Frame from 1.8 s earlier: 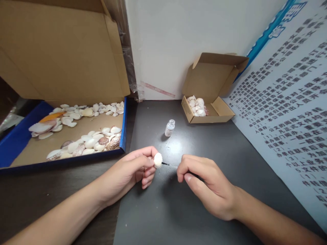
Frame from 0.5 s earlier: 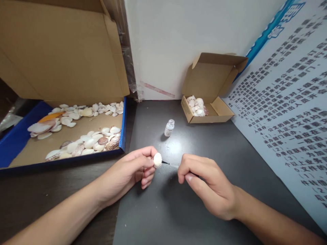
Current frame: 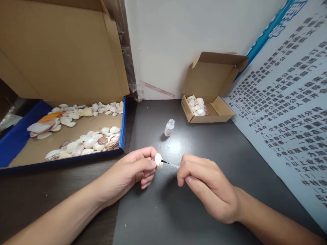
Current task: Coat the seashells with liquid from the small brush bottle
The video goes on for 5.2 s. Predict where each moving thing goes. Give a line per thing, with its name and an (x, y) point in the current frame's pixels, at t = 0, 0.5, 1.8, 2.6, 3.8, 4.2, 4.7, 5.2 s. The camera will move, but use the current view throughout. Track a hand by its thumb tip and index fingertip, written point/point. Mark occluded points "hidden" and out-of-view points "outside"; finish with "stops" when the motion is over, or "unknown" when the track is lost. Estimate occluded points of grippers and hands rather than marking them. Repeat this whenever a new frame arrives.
small white seashell: (158, 160) (158, 159) (159, 159) (158, 160) (159, 160) (158, 158) (160, 160) (165, 179)
black bottle cap with brush: (179, 167) (175, 170) (175, 170) (177, 170) (184, 157) (188, 156) (188, 154) (181, 160)
left hand: (160, 162)/(156, 166) (160, 161)/(155, 166) (163, 162)/(156, 166) (159, 162)/(155, 166) (162, 160)/(157, 166) (161, 160)/(157, 164) (164, 161)/(158, 166) (165, 185)/(164, 185)
right hand: (187, 178)/(181, 190) (184, 179)/(179, 189) (184, 178)/(178, 188) (182, 180)/(175, 189) (184, 169)/(178, 167) (183, 168)/(184, 167) (183, 166)/(181, 163) (182, 172)/(174, 169)

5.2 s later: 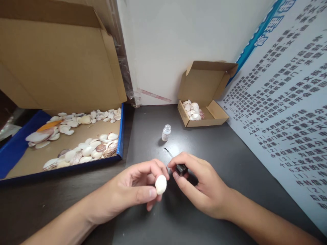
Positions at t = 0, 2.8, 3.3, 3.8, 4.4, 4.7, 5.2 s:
small white seashell: (161, 184) (161, 191) (163, 194) (163, 203) (184, 217) (183, 210) (165, 156)
black bottle cap with brush: (177, 165) (168, 169) (170, 171) (170, 174) (177, 169) (183, 157) (184, 113)
left hand: (160, 191)/(160, 191) (163, 202)/(164, 197) (164, 205)/(164, 199) (166, 217)/(164, 208) (176, 229)/(183, 235) (173, 220)/(184, 225) (159, 162)/(164, 164)

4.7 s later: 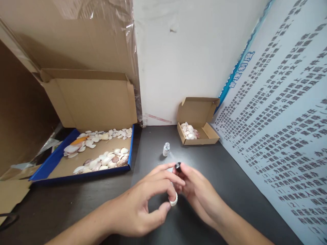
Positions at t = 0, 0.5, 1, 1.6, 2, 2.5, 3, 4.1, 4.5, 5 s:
small white seashell: (174, 199) (165, 167) (172, 164) (174, 163) (173, 163) (174, 163) (173, 163) (171, 160) (172, 160) (174, 162)
black bottle cap with brush: (176, 165) (178, 134) (175, 140) (173, 141) (176, 137) (177, 136) (173, 141) (177, 132) (178, 130) (180, 125)
left hand: (167, 207)/(174, 207) (160, 172)/(164, 173) (166, 167)/(171, 169) (169, 166)/(173, 167) (169, 166)/(174, 167) (169, 166)/(173, 168) (169, 166)/(173, 167) (167, 162)/(171, 164) (166, 163)/(171, 165) (168, 162)/(172, 166)
right hand: (183, 159)/(176, 172) (175, 132)/(187, 138) (170, 138)/(181, 143) (169, 141)/(177, 148) (172, 135)/(180, 144) (172, 135)/(182, 142) (170, 141)/(178, 148) (176, 129)/(185, 137) (176, 127)/(188, 135) (181, 122)/(185, 131)

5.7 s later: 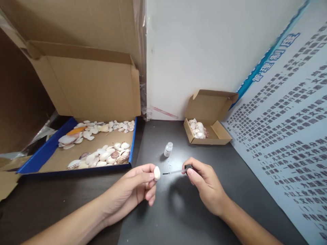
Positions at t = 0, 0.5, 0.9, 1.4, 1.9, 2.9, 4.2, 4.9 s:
black bottle cap with brush: (182, 170) (179, 176) (181, 176) (178, 179) (178, 176) (179, 176) (179, 178) (182, 178)
right hand: (186, 169)/(186, 179) (179, 178)/(180, 184) (182, 177)/(183, 184) (180, 181)/(181, 186) (179, 179)/(182, 186) (180, 178)/(184, 186) (180, 181)/(184, 189) (182, 180)/(187, 189)

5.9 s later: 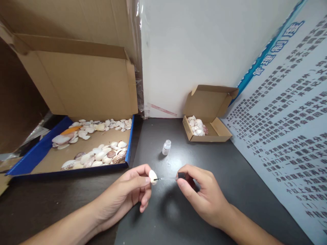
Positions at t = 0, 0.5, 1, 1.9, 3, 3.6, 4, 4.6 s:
small white seashell: (153, 178) (153, 181) (153, 186) (153, 188) (157, 190) (157, 189) (157, 188) (155, 185)
black bottle cap with brush: (176, 178) (177, 174) (180, 178) (177, 184) (180, 184) (179, 188) (181, 186) (180, 181)
left hand: (154, 179)/(152, 182) (156, 185)/(153, 186) (154, 187)/(151, 190) (154, 191)/(151, 192) (159, 192)/(154, 195) (159, 191)/(154, 194) (160, 192)/(154, 194) (157, 191)/(153, 191)
right hand: (179, 179)/(182, 187) (179, 179)/(182, 186) (179, 182)/(183, 187) (178, 188)/(181, 192) (180, 190)/(186, 194) (179, 194)/(186, 198) (180, 190)/(186, 195) (178, 186)/(186, 192)

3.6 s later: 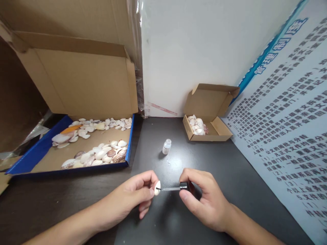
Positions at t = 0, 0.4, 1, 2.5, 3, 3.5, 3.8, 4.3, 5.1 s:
small white seashell: (157, 188) (157, 187) (155, 185) (156, 186) (161, 175) (159, 174) (160, 173) (159, 172) (159, 169)
black bottle cap with brush: (179, 187) (181, 185) (180, 180) (180, 180) (186, 176) (181, 176) stops
left hand: (159, 190)/(154, 193) (160, 191)/(154, 194) (157, 190)/(154, 190) (156, 191)/(154, 191) (160, 180)/(159, 178) (161, 177)/(158, 179) (162, 176)/(158, 179) (162, 175)/(158, 178) (161, 170)/(155, 176)
right hand: (180, 193)/(186, 197) (180, 189)/(187, 194) (178, 185)/(187, 191) (179, 185)/(187, 191) (184, 177)/(190, 186) (181, 178)/(185, 183) (182, 181)/(184, 184) stops

